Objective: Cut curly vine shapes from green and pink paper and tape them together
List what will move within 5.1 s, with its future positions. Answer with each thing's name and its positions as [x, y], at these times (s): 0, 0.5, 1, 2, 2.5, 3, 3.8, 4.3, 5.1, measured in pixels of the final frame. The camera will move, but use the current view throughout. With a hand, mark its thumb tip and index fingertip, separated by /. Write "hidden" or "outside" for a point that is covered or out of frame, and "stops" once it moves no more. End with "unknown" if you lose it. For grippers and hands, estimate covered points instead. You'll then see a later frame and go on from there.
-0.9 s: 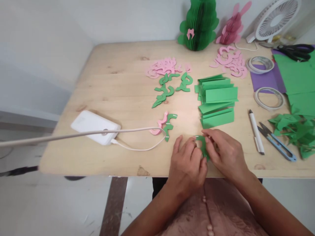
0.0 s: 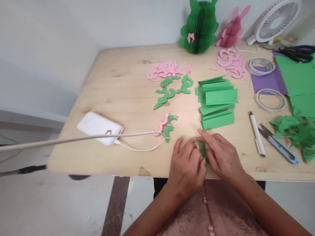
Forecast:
small white tape strip: hidden hidden hidden hidden [201, 168] [202, 166] [204, 162] stops
left hand: [202, 159]/[204, 161] [201, 159]/[204, 161] [195, 158]/[196, 160] [195, 158]/[195, 158] [197, 171]/[200, 165] [196, 166]/[197, 161] [202, 163]/[200, 164] [204, 164]/[201, 162] [207, 165]/[206, 171]
right hand: [208, 146]/[198, 129] [207, 148]/[197, 130] [212, 150]/[207, 130] [216, 156]/[211, 139] [212, 165]/[204, 151] [214, 163]/[208, 150] [211, 166]/[207, 166] [209, 166]/[205, 167] [213, 166]/[206, 165]

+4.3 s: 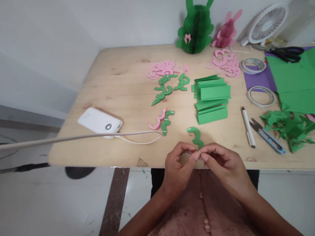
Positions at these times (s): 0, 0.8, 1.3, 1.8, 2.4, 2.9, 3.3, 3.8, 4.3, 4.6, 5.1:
small white tape strip: [199, 152] [199, 151] [199, 152] [198, 150] [198, 151] [201, 154] [201, 153] [203, 146] [203, 143] stops
left hand: [197, 153]/[195, 152] [199, 153]/[199, 159] [200, 155]/[199, 160] [199, 153]/[198, 158] [200, 154]/[199, 159] [201, 156]/[201, 162] [201, 157]/[204, 159] [194, 163]/[198, 157] [197, 166]/[202, 160] [197, 166]/[203, 160] [179, 152]/[184, 144]
right hand: [202, 154]/[199, 155] [206, 154]/[199, 153] [205, 155]/[199, 154] [203, 154]/[199, 151] [207, 152]/[203, 149] [203, 154]/[202, 159] [204, 153]/[203, 159] [206, 147]/[205, 151] [206, 145]/[205, 148] stops

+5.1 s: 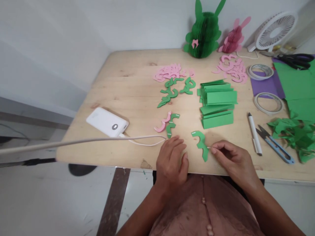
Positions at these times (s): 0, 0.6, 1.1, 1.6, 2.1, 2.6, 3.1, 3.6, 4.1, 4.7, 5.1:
green curly paper cutout: [171, 125] [170, 125] [176, 127] [178, 130] stops
left hand: [183, 156]/[189, 148] [180, 151]/[181, 141] [183, 154]/[185, 144] [182, 153]/[184, 142] [182, 151]/[183, 141] [182, 151]/[182, 141] [192, 162]/[198, 154] [200, 169]/[207, 158] [201, 171]/[208, 161] [201, 172]/[206, 162] [201, 172]/[206, 162]

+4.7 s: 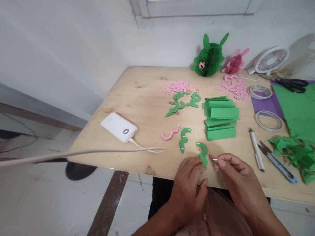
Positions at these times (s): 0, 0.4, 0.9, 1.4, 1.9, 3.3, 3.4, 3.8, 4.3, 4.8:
left hand: [204, 182]/[209, 172] [204, 181]/[209, 172] [183, 161]/[184, 151] [182, 154]/[180, 142] [183, 157]/[181, 145] [199, 175]/[205, 167] [198, 173]/[205, 165] [200, 170]/[204, 160] [194, 164]/[199, 152] [193, 160]/[188, 147]

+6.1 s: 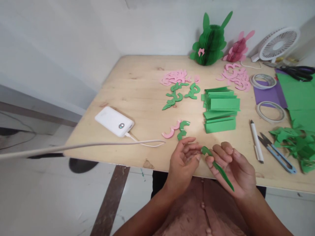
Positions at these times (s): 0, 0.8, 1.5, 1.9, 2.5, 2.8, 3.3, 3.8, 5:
green curly paper cutout: [217, 167] [216, 168] [205, 161] [203, 163] [202, 158] [206, 164] stops
small white tape strip: hidden hidden [200, 162] [196, 163] [201, 168] [213, 171] [208, 151] [207, 149] hidden
left hand: [203, 156]/[194, 142] [203, 153]/[195, 141] [191, 155]/[192, 140] [192, 158]/[202, 142] [200, 161]/[205, 146] [195, 161]/[206, 154] [197, 162]/[208, 159] stops
right hand: [232, 150]/[231, 156] [231, 151]/[230, 159] [203, 163]/[202, 166] [199, 163]/[201, 169] [204, 167]/[205, 173] [215, 170]/[215, 176] [211, 152]/[209, 156] [209, 151]/[208, 154] [213, 153]/[212, 157]

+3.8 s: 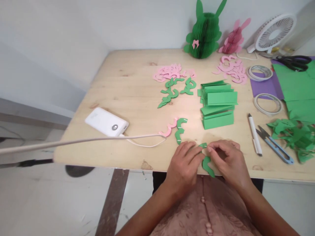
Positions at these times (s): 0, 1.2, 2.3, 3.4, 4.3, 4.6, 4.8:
green curly paper cutout: [206, 161] [206, 161] [204, 158] [209, 153] [212, 154] [211, 155] [209, 155]
small white tape strip: [206, 146] hidden hidden [212, 156] [217, 145] [219, 143] [220, 141]
left hand: [198, 161]/[207, 156] [196, 161]/[208, 157] [188, 168]/[193, 161] [202, 168]/[206, 150] [201, 165]/[201, 149] stops
right hand: [209, 148]/[208, 151] [213, 149]/[211, 153] [208, 176]/[205, 179] [215, 157]/[213, 159] [220, 146]/[220, 150] [222, 144]/[222, 148] [222, 141]/[222, 146]

